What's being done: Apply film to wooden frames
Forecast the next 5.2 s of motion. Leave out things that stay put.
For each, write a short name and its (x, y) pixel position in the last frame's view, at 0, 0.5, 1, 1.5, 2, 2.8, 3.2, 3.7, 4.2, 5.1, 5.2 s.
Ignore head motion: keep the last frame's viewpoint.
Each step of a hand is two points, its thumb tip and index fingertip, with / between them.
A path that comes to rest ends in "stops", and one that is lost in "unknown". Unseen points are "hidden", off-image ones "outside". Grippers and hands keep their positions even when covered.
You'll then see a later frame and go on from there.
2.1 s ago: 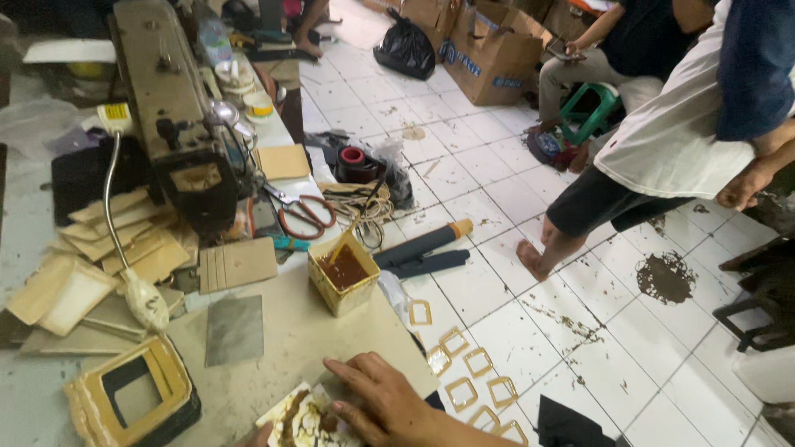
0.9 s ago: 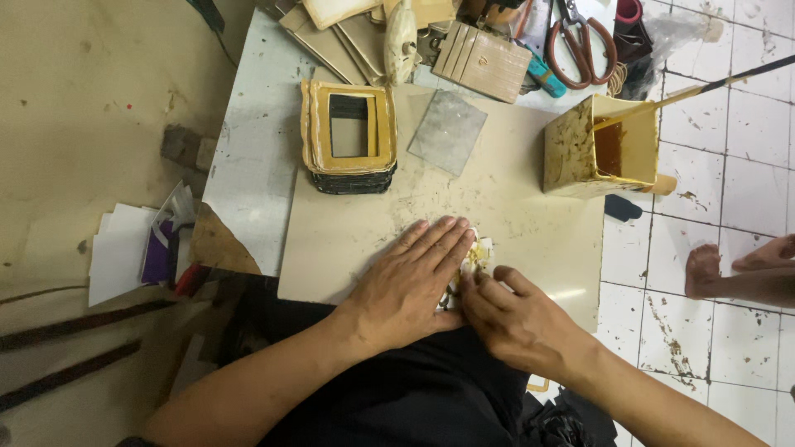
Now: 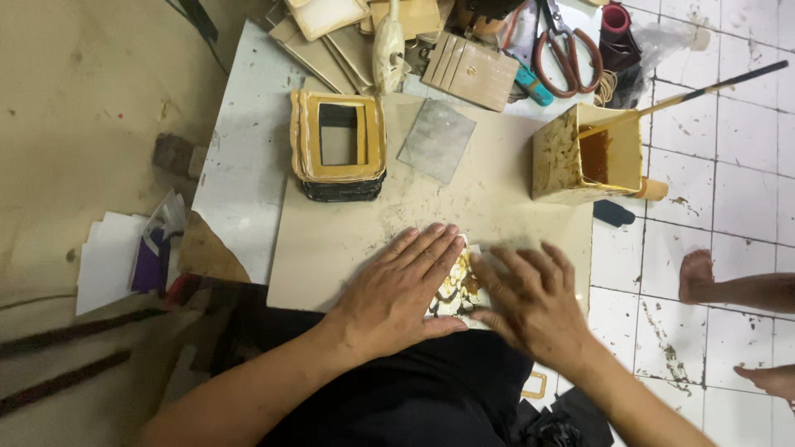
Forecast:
glue-stained white card: (455, 283) (455, 283) (457, 282) (461, 287) outside outside outside outside hidden hidden hidden
tan rectangular window frame: (338, 135) (338, 135) (338, 135) (338, 135) (338, 135) (338, 135) (338, 135) (339, 140) (468, 295) (459, 258) (458, 258)
left hand: (465, 329)/(461, 240) (467, 331)/(472, 239) (439, 282)/(420, 225) (434, 264)/(430, 243) outside outside (315, 66)/(317, 82) (328, 103)/(323, 101) (453, 241)/(451, 238) (421, 258)/(433, 227) (425, 247)/(433, 215)
right hand: (468, 309)/(474, 259) (587, 329)/(515, 294) (643, 299)/(538, 267) (550, 257)/(560, 287) (520, 246)/(510, 261) (535, 253)/(511, 268) (543, 252)/(521, 251) (530, 253)/(518, 257) (528, 259)/(519, 260) (497, 264)/(523, 219) (497, 263)/(523, 218)

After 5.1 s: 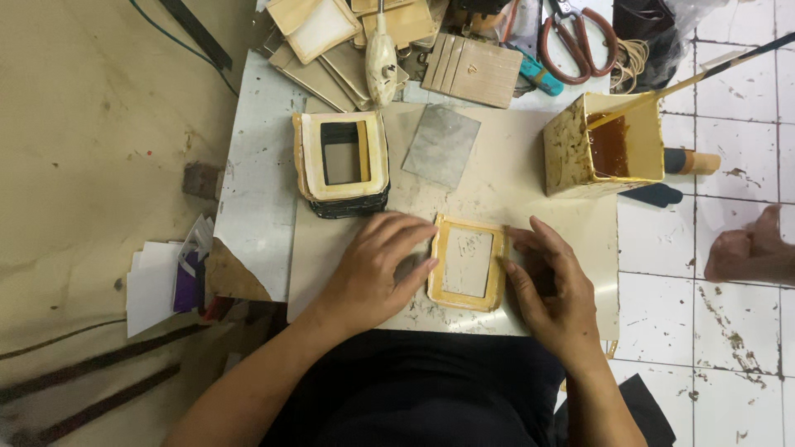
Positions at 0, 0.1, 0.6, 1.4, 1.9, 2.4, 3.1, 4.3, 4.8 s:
left hand: (430, 265)/(439, 232) (433, 253)/(439, 220) (434, 258)/(440, 226) (443, 263)/(443, 226) (439, 252)/(439, 224) (441, 255)/(439, 225) (442, 246)/(440, 226) (431, 238)/(430, 224) (430, 236)/(432, 221)
right hand: (510, 266)/(533, 218) (509, 264)/(533, 217) (509, 264)/(529, 220) (501, 270)/(521, 223) (501, 270)/(522, 224) (502, 273)/(524, 226) (589, 213)/(615, 133) (622, 214)/(623, 175) (498, 261)/(469, 235)

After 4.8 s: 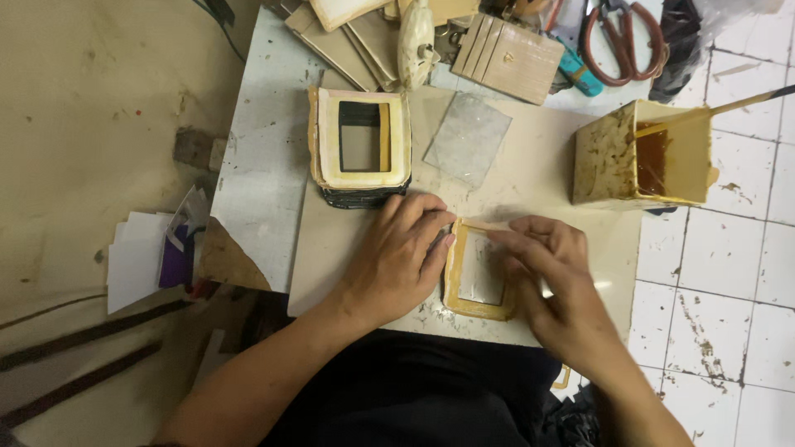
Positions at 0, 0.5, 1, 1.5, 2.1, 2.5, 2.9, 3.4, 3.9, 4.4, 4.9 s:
tan rectangular window frame: (481, 268) (481, 268) (481, 268) (481, 268) (481, 268) (485, 271) (498, 310) (489, 291) stops
left hand: (450, 237)/(452, 220) (450, 239)/(453, 223) (451, 241)/(455, 224) (451, 240)/(453, 225) (456, 251)/(440, 250) (485, 272)/(480, 275) (526, 283)/(507, 281) (460, 252)/(465, 231) (442, 261)/(442, 244) (439, 264)/(442, 249) (440, 264)/(441, 257)
right hand: (518, 269)/(491, 239) (490, 264)/(464, 233) (483, 279)/(463, 250) (485, 317)/(455, 276) (486, 325)/(454, 304) (646, 283)/(653, 260) (625, 227)/(662, 147) (618, 222)/(641, 154) (620, 311)/(607, 282) (504, 303)/(462, 271) (491, 299)/(457, 264)

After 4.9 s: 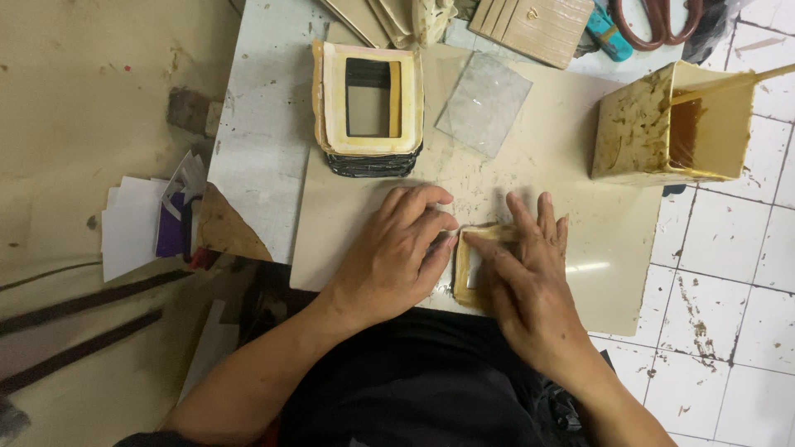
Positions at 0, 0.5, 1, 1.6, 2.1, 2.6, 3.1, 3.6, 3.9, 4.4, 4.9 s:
tan rectangular window frame: (494, 267) (494, 267) (494, 267) (538, 308) (490, 266) stops
left hand: (450, 238)/(451, 231) (456, 249)/(449, 247) (457, 259)/(446, 261) (501, 308)/(498, 315) (522, 209)/(510, 203) (458, 215)/(454, 200) (457, 221)/(448, 217) (457, 222)/(448, 219) (457, 226)/(451, 223) (458, 249)/(449, 244) (459, 249)/(450, 249)
right hand: (501, 275)/(467, 238) (493, 298)/(462, 266) (495, 313)/(460, 288) (718, 235)/(776, 195) (640, 195)/(677, 107) (691, 194)/(722, 145) (519, 278)/(490, 239) (502, 272)/(472, 232) (499, 300)/(465, 259) (494, 320)/(459, 290) (500, 324)/(478, 295)

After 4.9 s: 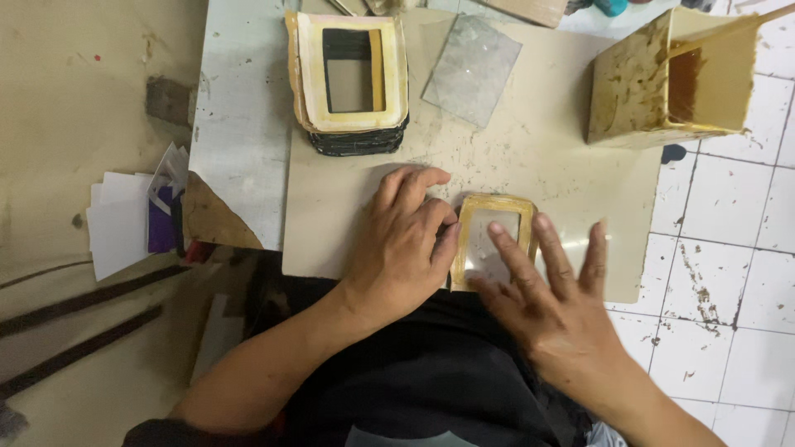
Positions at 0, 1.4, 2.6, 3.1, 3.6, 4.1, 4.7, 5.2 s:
tan rectangular window frame: (493, 243) (493, 243) (493, 243) (493, 243) (493, 243) (489, 227) (465, 276) (463, 222)
left hand: (454, 226)/(445, 226) (433, 217)/(438, 192) (428, 214)/(440, 190) (427, 214)/(439, 191) (427, 213)/(438, 189) (436, 198)/(437, 189) (514, 241)/(516, 242) (415, 218)/(412, 198)

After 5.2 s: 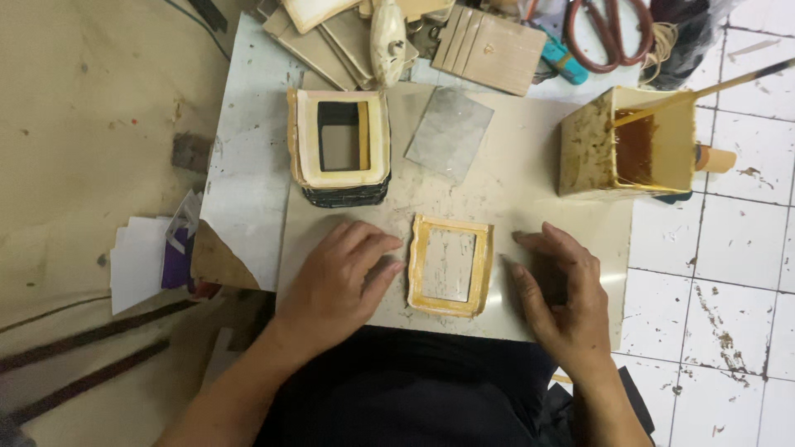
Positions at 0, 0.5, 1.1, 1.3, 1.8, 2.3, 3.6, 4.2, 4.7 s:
left hand: (401, 264)/(399, 244) (414, 243)/(419, 214) (410, 241)/(420, 213) (410, 243)/(420, 212) (410, 244)/(420, 213) (410, 243)/(420, 214) (424, 255)/(415, 258) stops
right hand: (517, 272)/(545, 229) (510, 261)/(532, 220) (506, 257)/(498, 219) (509, 261)/(498, 220) (517, 259)/(505, 226) (504, 255)/(497, 222) (500, 263)/(540, 215) (513, 257)/(549, 215) (508, 259)/(539, 219)

